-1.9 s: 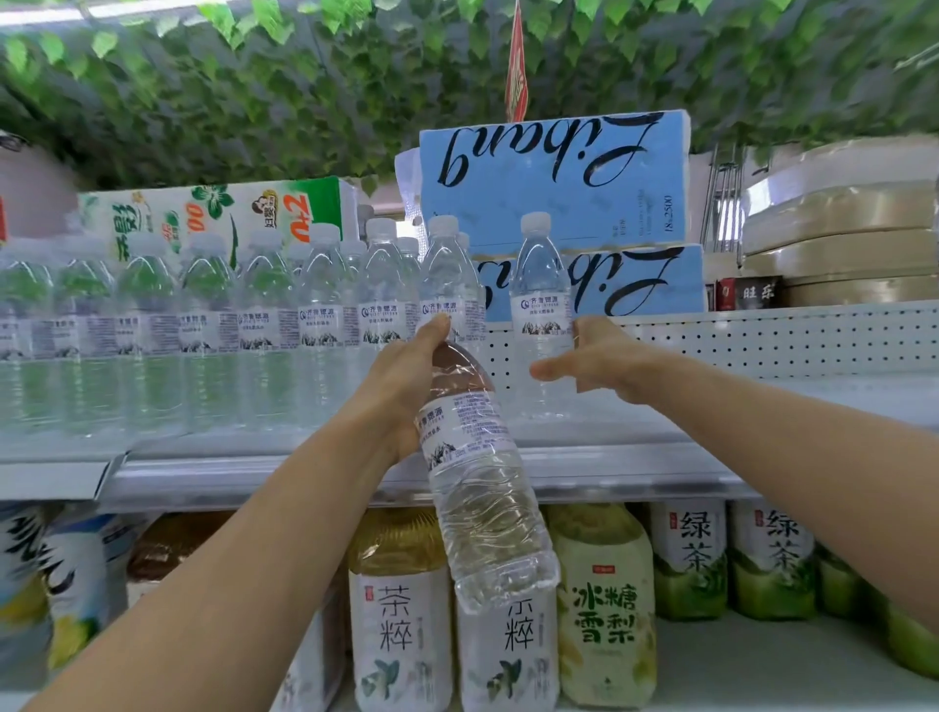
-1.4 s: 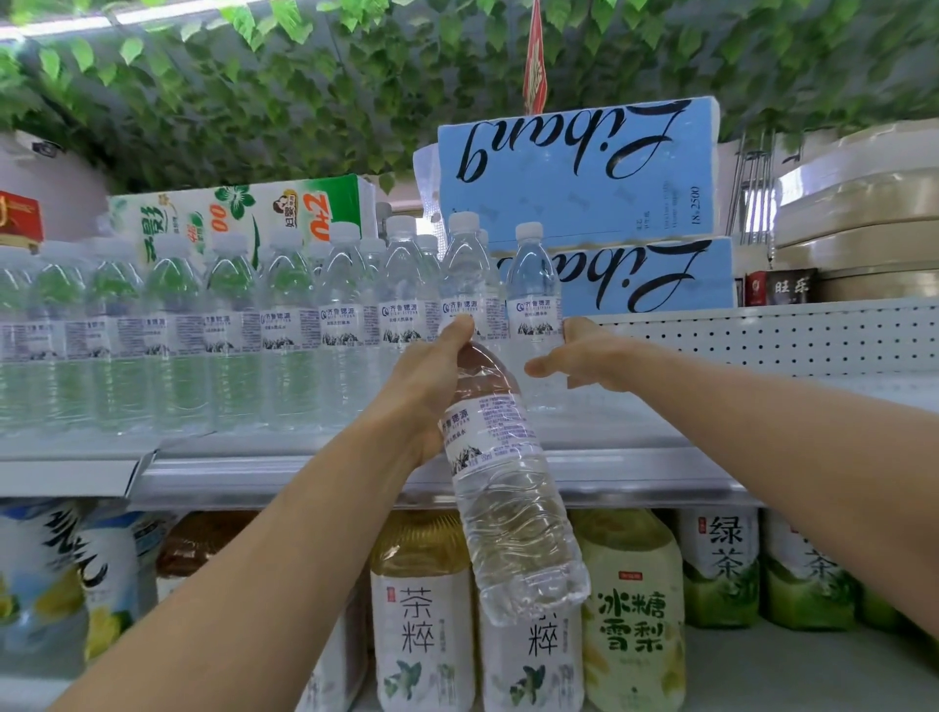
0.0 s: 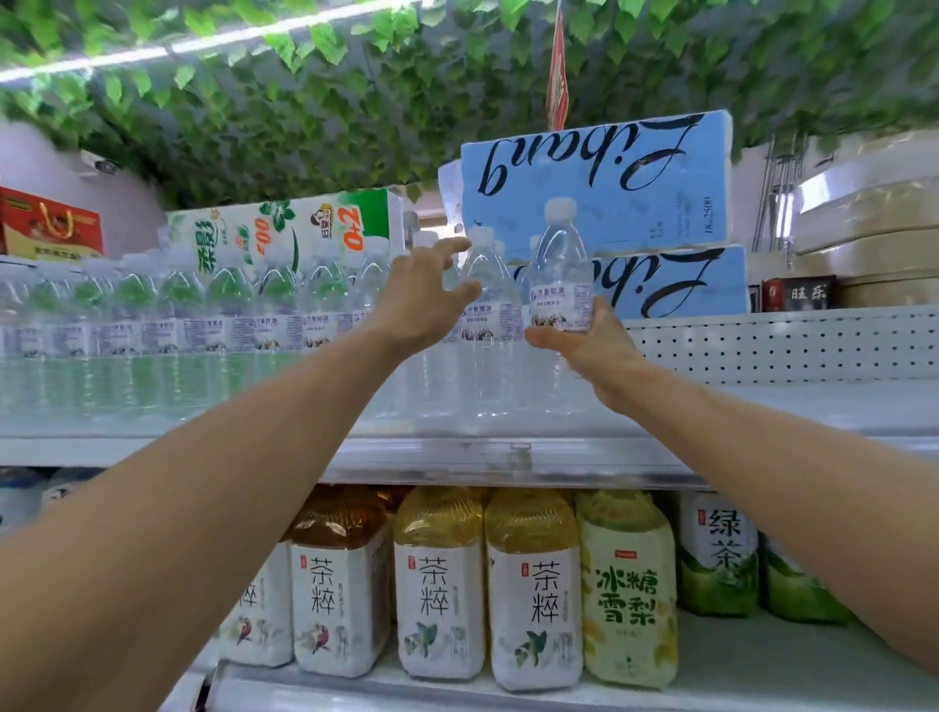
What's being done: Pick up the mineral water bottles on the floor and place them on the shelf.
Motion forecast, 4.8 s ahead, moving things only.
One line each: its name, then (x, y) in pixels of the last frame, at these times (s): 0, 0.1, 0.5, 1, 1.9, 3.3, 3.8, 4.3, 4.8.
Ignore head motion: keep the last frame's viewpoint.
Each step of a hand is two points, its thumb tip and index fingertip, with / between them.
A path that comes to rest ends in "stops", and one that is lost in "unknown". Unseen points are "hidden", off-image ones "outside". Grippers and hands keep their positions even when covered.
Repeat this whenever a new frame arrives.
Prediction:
clear water bottle with white cap: (560, 305) (550, 314) (547, 315) (541, 320) (544, 311) stops
left hand: (478, 281)/(465, 239) (485, 276)/(470, 229) (507, 279)/(497, 221) (508, 281)/(493, 223) (563, 413)/(536, 350) unknown
right hand: (526, 335)/(560, 307) (518, 343)/(553, 320) (527, 368)/(574, 334) (521, 364)/(555, 334) (627, 439)/(643, 373) unknown

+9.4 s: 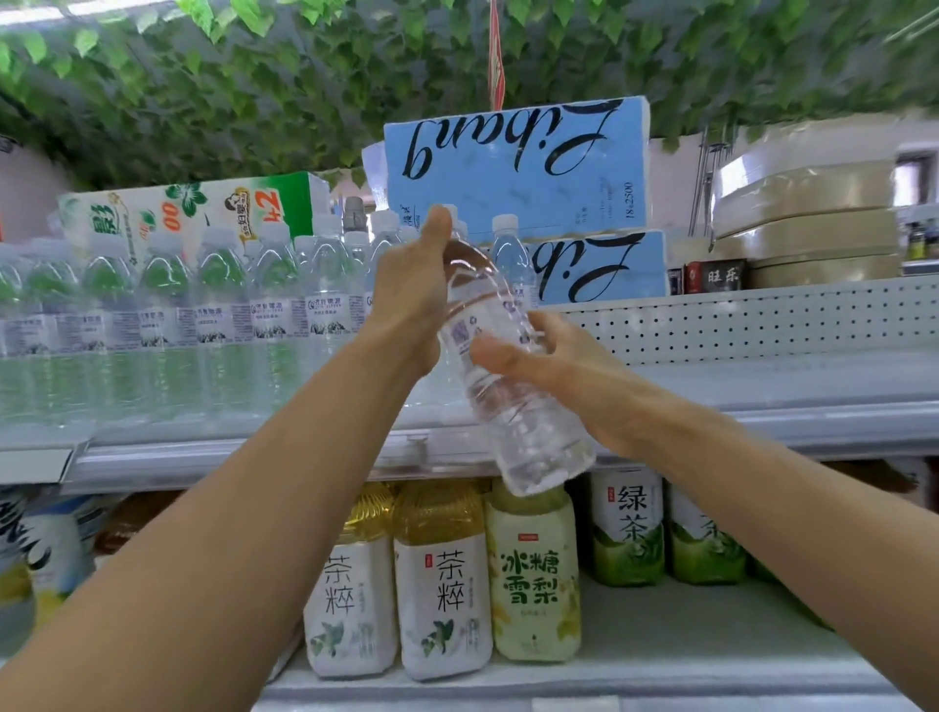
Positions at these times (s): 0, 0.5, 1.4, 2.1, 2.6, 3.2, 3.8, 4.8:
clear water bottle with white cap: (509, 364) (544, 350) (555, 272) (530, 297) (520, 301) (511, 302) stops
left hand: (443, 210)/(476, 252) (482, 201)/(508, 232) (474, 161)/(474, 174) (473, 263)/(452, 202) (459, 221)/(448, 179) (469, 225)/(447, 185) (481, 301)/(445, 239) outside
right hand: (455, 349)/(486, 332) (563, 318)/(495, 347) (508, 316)/(527, 295) (503, 343)/(549, 311) (494, 343)/(538, 313) (488, 345)/(526, 315) (539, 354)/(573, 292) outside

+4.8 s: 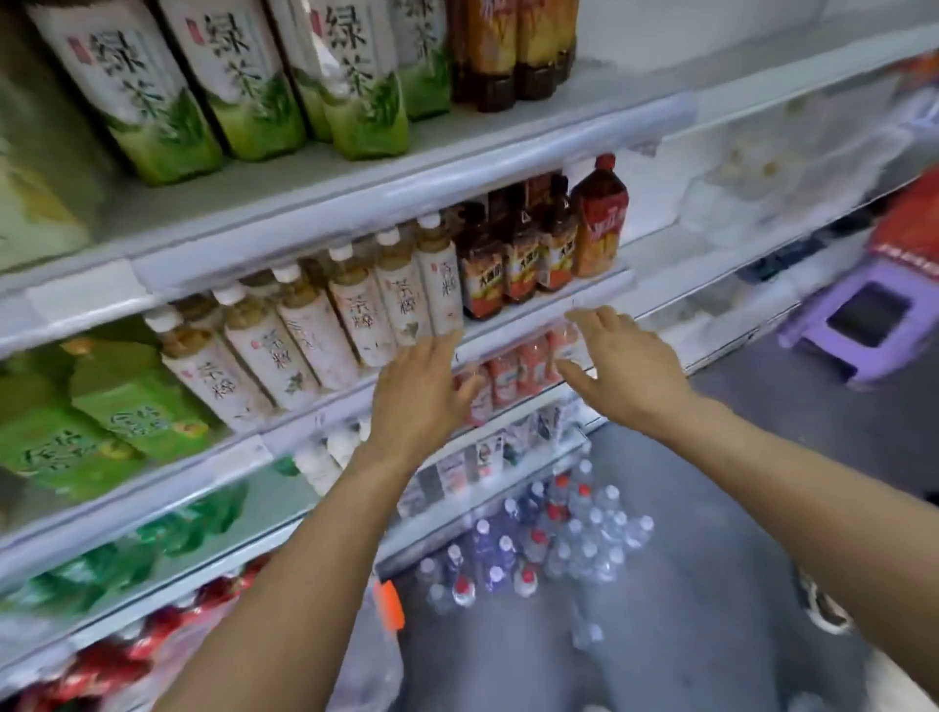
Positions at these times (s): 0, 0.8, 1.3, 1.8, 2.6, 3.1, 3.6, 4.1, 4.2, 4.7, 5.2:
clear water bottle with white cap: hidden (613, 546) (613, 546) (612, 565) (684, 512) (778, 408) (525, 233) outside outside outside outside
clear water bottle with white cap: (587, 636) (587, 636) (587, 636) (598, 632) (617, 544) (629, 444) (392, 301) outside outside outside outside
left hand: (477, 373)/(454, 326) (554, 566)/(535, 549) (610, 623)/(593, 606) (598, 636)/(588, 618) (623, 531)/(607, 505) (629, 357)/(590, 335) (282, 65)/(307, 84) outside outside outside outside
right hand: (560, 355)/(573, 306) (626, 537)/(623, 516) (633, 571)/(620, 543) (626, 568)/(613, 553) (658, 498)/(656, 482) (696, 333)/(703, 333) (450, 4)/(466, 89) unknown

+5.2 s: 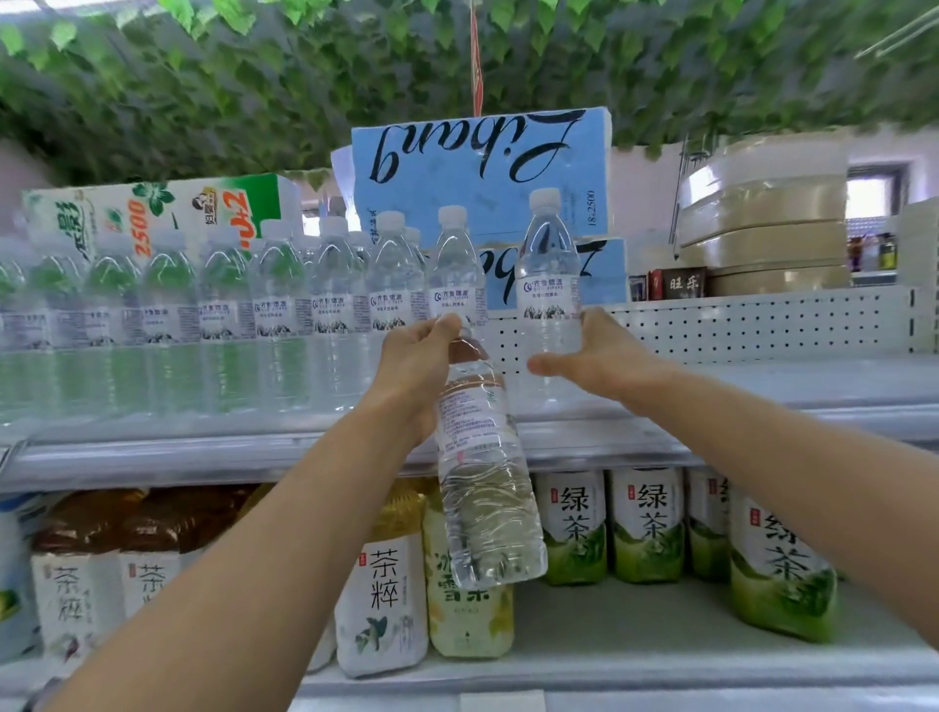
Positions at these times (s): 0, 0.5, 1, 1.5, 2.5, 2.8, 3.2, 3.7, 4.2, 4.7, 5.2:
clear water bottle with white cap: (549, 298) (520, 306) (514, 306) (508, 297) (508, 297) (508, 297) hidden hidden hidden hidden hidden
clear water bottle with white cap: (486, 458) (491, 457) (488, 460) (507, 389) (561, 275) (528, 301) (523, 302) (515, 303) (519, 283) stops
left hand: (457, 319)/(475, 338) (451, 317)/(473, 337) (448, 319)/(470, 339) (458, 257)/(460, 267) (455, 274)/(428, 232) (485, 362)/(457, 268) (479, 371)/(456, 274) (478, 371)/(455, 273) (528, 400)/(490, 316) outside/(828, 671) outside
right hand: (518, 365)/(556, 331) (506, 358)/(525, 341) (499, 364)/(526, 339) (453, 426)/(511, 367) (520, 304)/(553, 281) (487, 332)/(511, 310) (503, 357)/(533, 331) (500, 357)/(528, 330) (582, 392)/(599, 328) outside outside

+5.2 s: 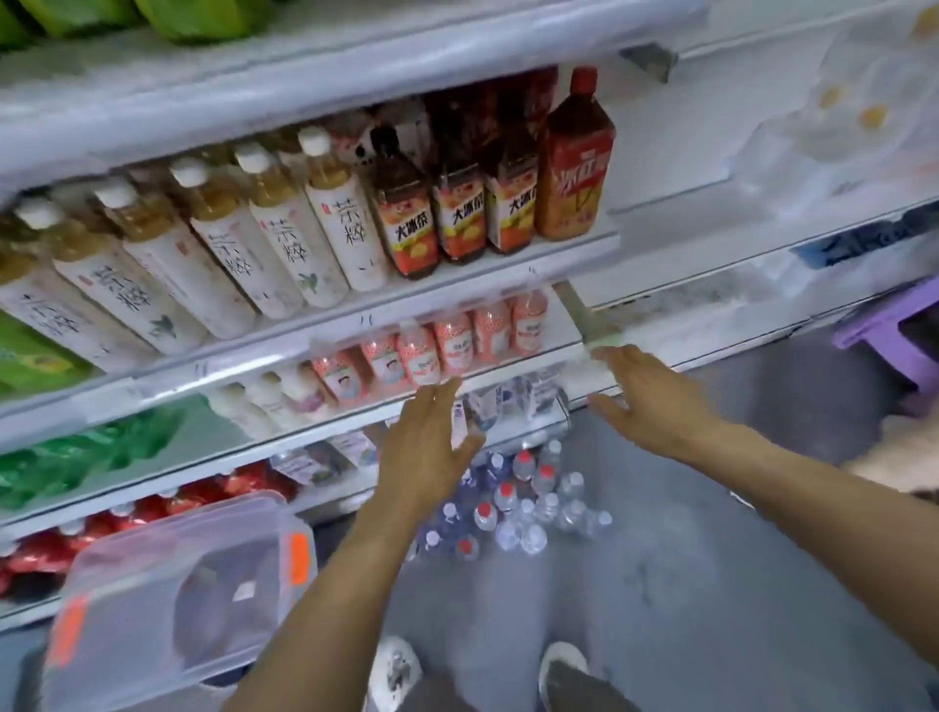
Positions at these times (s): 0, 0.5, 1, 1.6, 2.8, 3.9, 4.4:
clear water bottle with white cap: (533, 539) (533, 539) (527, 535) (538, 526) (601, 355) hidden hidden
clear water bottle with white cap: (508, 534) (508, 534) (512, 533) (511, 526) (483, 384) hidden outside
left hand: (479, 431)/(456, 374) (510, 541)/(494, 517) (505, 547)/(505, 525) (519, 535)/(506, 516) (458, 156)/(480, 232) unknown
right hand: (592, 389)/(594, 343) (565, 530)/(567, 501) (538, 541)/(535, 525) (543, 526)/(545, 515) (543, 126)/(535, 212) unknown

